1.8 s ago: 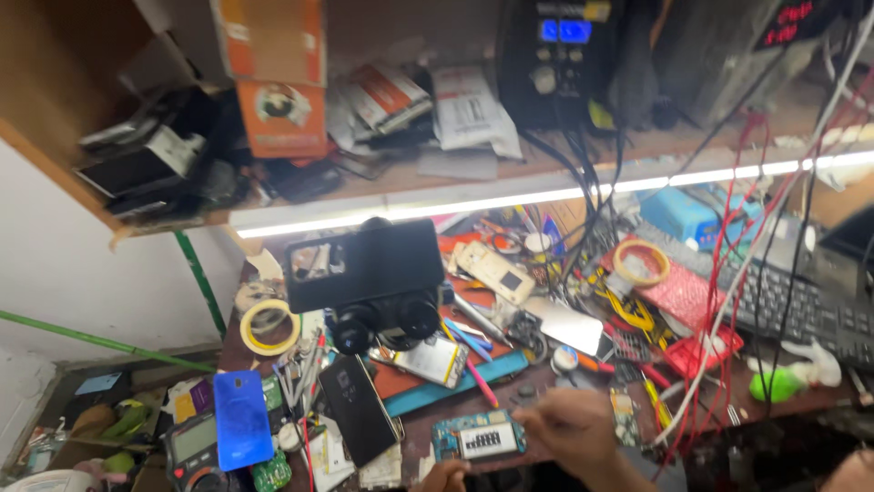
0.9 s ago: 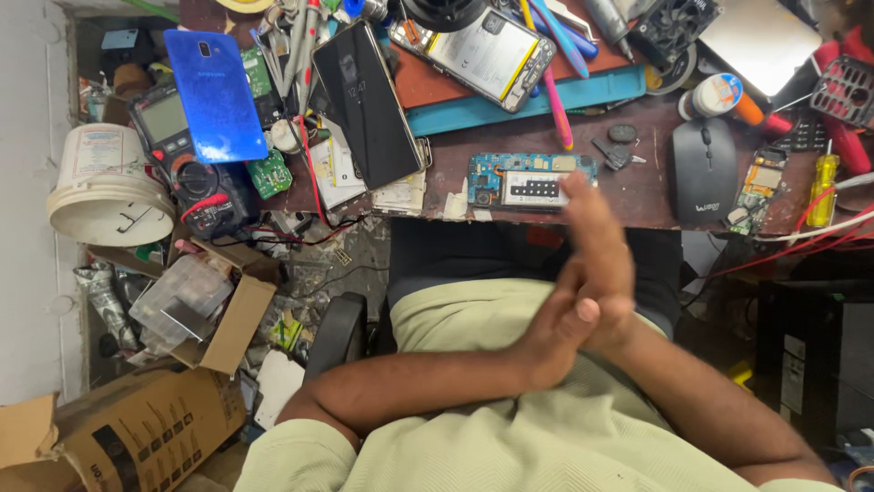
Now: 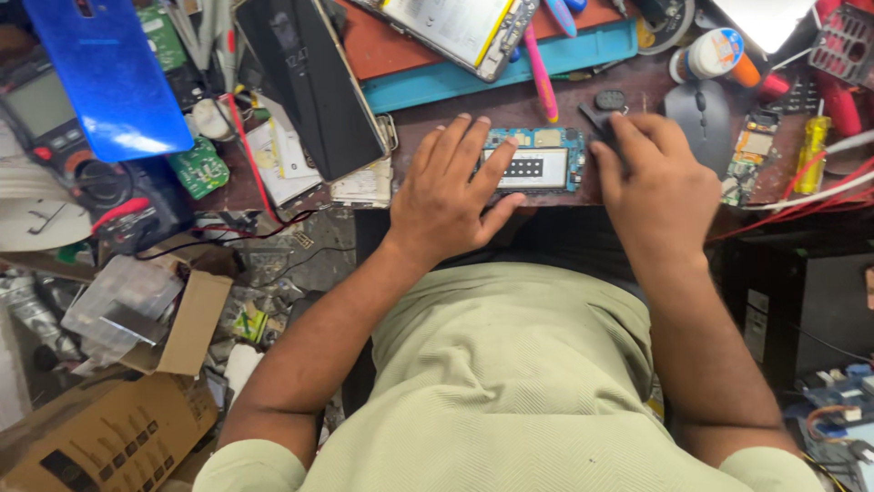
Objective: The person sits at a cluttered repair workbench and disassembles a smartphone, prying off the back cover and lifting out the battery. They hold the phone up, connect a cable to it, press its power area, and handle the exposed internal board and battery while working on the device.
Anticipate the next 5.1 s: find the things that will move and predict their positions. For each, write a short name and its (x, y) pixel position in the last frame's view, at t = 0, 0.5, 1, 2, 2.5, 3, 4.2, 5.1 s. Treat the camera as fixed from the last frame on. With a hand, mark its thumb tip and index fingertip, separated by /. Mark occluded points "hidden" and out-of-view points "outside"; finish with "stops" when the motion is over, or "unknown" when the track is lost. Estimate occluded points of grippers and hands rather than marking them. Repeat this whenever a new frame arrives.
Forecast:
smartphone with exposed battery and board: hidden hidden hidden hidden hidden hidden (495, 294) (537, 331)
white sleeve with orange print: hidden hidden hidden hidden hidden hidden (441, 290) (482, 328)
teal phone back cover: hidden hidden hidden hidden hidden hidden (541, 289) (586, 338)
small dark metal parts: (601, 123) (649, 143) (523, 215) outside hidden hidden hidden hidden
left hand: (517, 199)/(511, 139) (519, 200)/(508, 158) (532, 230)/(528, 218) (510, 198)/(518, 159) (523, 209)/(535, 192) (525, 197)/(536, 188) (515, 301)/(522, 240) (521, 308)/(532, 291)
right hand: (601, 145)/(610, 126) (665, 151)/(655, 145) (531, 252)/(529, 226) outside unknown

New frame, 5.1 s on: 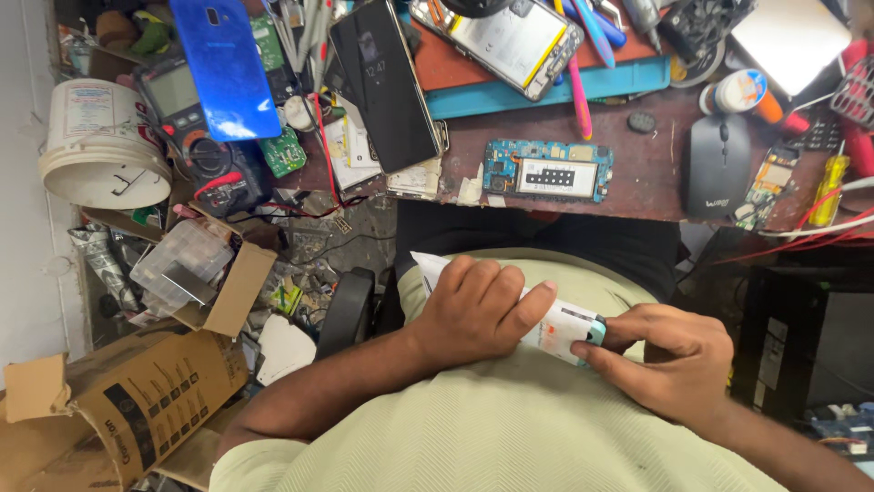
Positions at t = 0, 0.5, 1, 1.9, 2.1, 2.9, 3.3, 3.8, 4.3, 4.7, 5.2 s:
smartphone with exposed battery and board: (553, 321) (589, 283) (574, 272) (574, 297) (592, 308) (525, 285) (510, 271) (511, 258) (524, 268) (538, 259) (594, 237)
white sleeve with orange print: (505, 307) (555, 265) (542, 261) (515, 268) (491, 254) (439, 209) (420, 199) (420, 195) (400, 180) (366, 167) (333, 151)
teal phone back cover: (595, 332) (663, 319) (641, 300) (616, 343) (629, 340) hidden hidden hidden hidden hidden hidden
left hand: (540, 300)/(552, 284) (507, 279)/(463, 186) (447, 207)/(460, 209) (416, 204)/(426, 209) (387, 195)/(405, 196) (342, 212)/(443, 145) (328, 215)/(423, 137) (329, 198)/(405, 123) (297, 167)/(364, 99) (259, 156)/(325, 97) (219, 155)/(296, 107)
right hand: (587, 348)/(594, 329) (636, 325)/(663, 304) (623, 307)/(646, 291) (634, 341)/(665, 322) (638, 358)/(670, 337) (592, 347)/(572, 335) (587, 365)/(642, 276) (517, 321)/(577, 274) (537, 331)/(582, 288) (557, 331)/(605, 295) (602, 316)/(680, 296)

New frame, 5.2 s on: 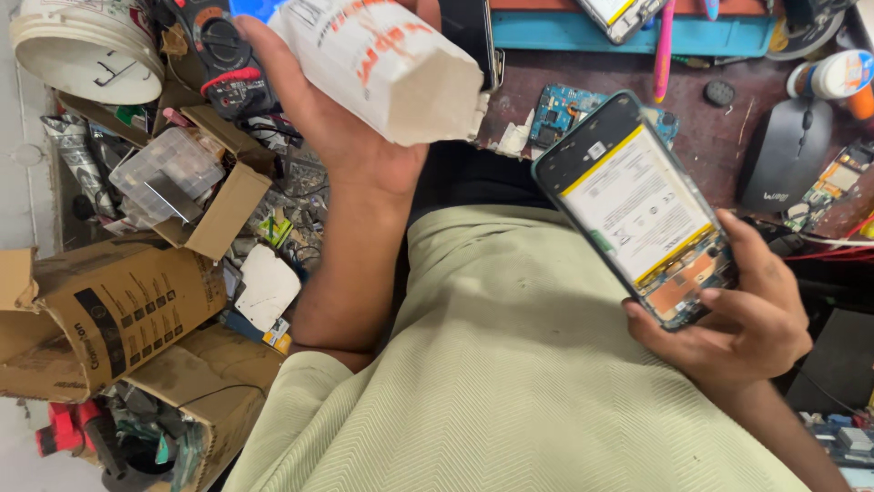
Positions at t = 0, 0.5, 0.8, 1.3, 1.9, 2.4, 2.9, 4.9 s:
smartphone with exposed battery and board: (636, 212) (645, 216) (671, 212) (710, 212) (768, 230) (610, 247) (596, 214) (729, 293)
white sleeve with orange print: (376, 61) (357, 86) (445, 131) (532, 238) outside hidden hidden hidden
teal phone back cover: hidden hidden hidden hidden hidden (602, 205) (555, 204) hidden
left hand: (241, 39)/outside (222, 6)/outside (448, 140)/(482, 50) (546, 243)/(556, 201) outside (573, 179)/(622, 248) (531, 227)/(604, 216) outside
right hand: (625, 296)/(720, 287) (627, 301)/(727, 296) (647, 285)/(748, 284) (676, 276)/(768, 281) (717, 293)/(819, 309) (680, 291)/(717, 239) (652, 226)/(696, 162) (797, 300)/(846, 273)

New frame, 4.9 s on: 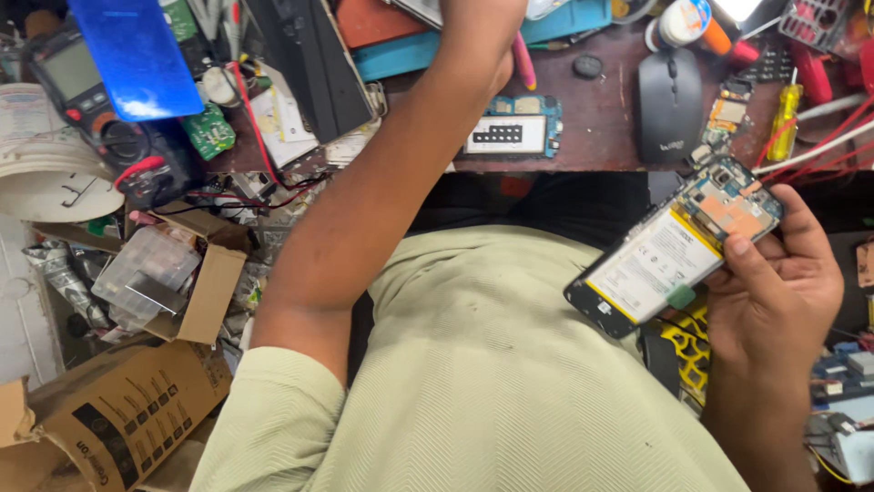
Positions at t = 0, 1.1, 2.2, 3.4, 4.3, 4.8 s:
smartphone with exposed battery and board: (672, 249) (641, 220) (501, 233) (500, 254) (504, 248) (467, 245)
right hand: (733, 238)/(769, 200) (700, 206)/(741, 155) (543, 238)/(556, 179) (532, 278)/(534, 211) (527, 256)/(535, 210) (494, 246)/(491, 199)

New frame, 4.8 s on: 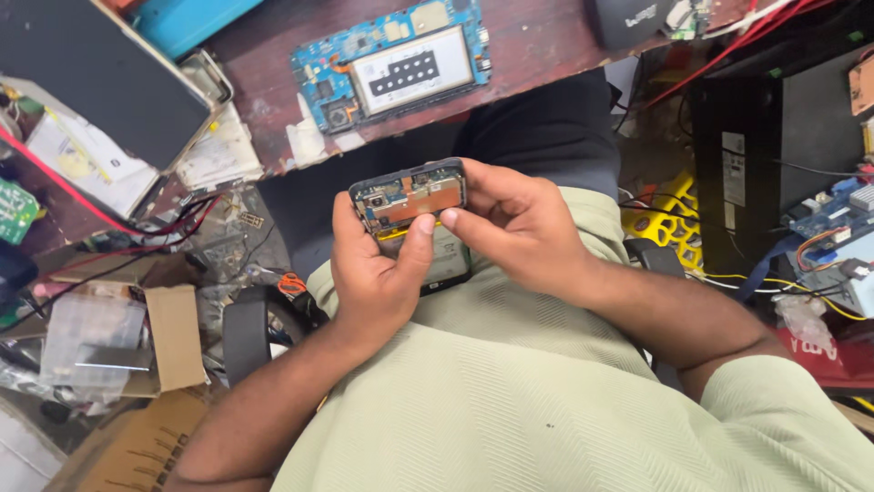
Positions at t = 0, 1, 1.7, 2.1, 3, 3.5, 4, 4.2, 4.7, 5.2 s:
smartphone with exposed battery and board: (417, 225) (408, 181) (445, 63) (405, 52) outside (468, 11) (442, 23) (446, 26) (480, 37) (545, 70)
red charging cable with white plug: hidden hidden hidden (612, 103) (703, 115) (582, 150) (582, 149) (580, 154) (700, 122) (727, 118)
left hand: (426, 221)/(398, 198) (382, 171)/(375, 136) (424, 66)/outside (405, 94)/(384, 20) (537, 79)/outside (533, 93)/(453, 10) (536, 121)/(441, 51) (533, 127)/(447, 59) (513, 108)/(470, 42) (508, 187)/(520, 68)
right hand: (449, 218)/(426, 160) (571, 135)/(585, 120) (610, 125)/(619, 113) (600, 129)/(602, 91) (697, 170)/(722, 142) (585, 165)/(612, 129) (584, 169)/(604, 141) (576, 168)/(596, 143) (515, 178)/(596, 58) (499, 178)/(592, 13)

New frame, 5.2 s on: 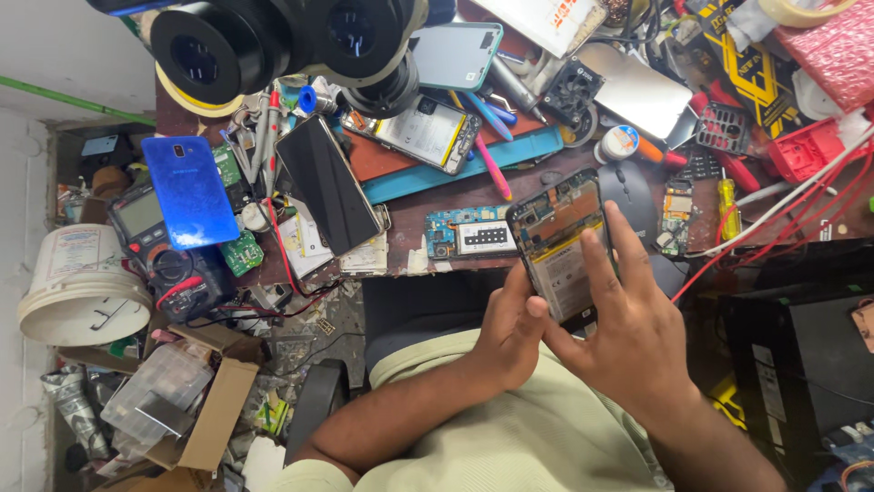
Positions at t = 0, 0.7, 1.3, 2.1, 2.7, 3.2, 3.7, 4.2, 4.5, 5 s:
smartphone with exposed battery and board: (568, 249) (638, 252) (673, 251) (633, 257) (628, 258) (624, 262) (624, 264) (621, 265) (615, 265) (613, 265)
red charging cable with white plug: (677, 297) (641, 369) (676, 358) (650, 355) (648, 357) (646, 360) (646, 364) stops
left hand: (535, 305)/(558, 248) (519, 321)/(563, 286) (541, 321)/(577, 325) (539, 320)/(569, 333) (539, 320)/(564, 339) (544, 325)/(571, 344) (555, 341)/(576, 356) (554, 344)/(572, 364) stops
right hand: (534, 309)/(590, 225) (660, 314)/(615, 213) (754, 295)/(625, 228) (705, 292)/(569, 252) (701, 296)/(566, 253) (698, 297)/(560, 256) (703, 302)/(572, 260) (700, 306)/(576, 257) (696, 304)/(578, 244) (696, 304)/(584, 219)

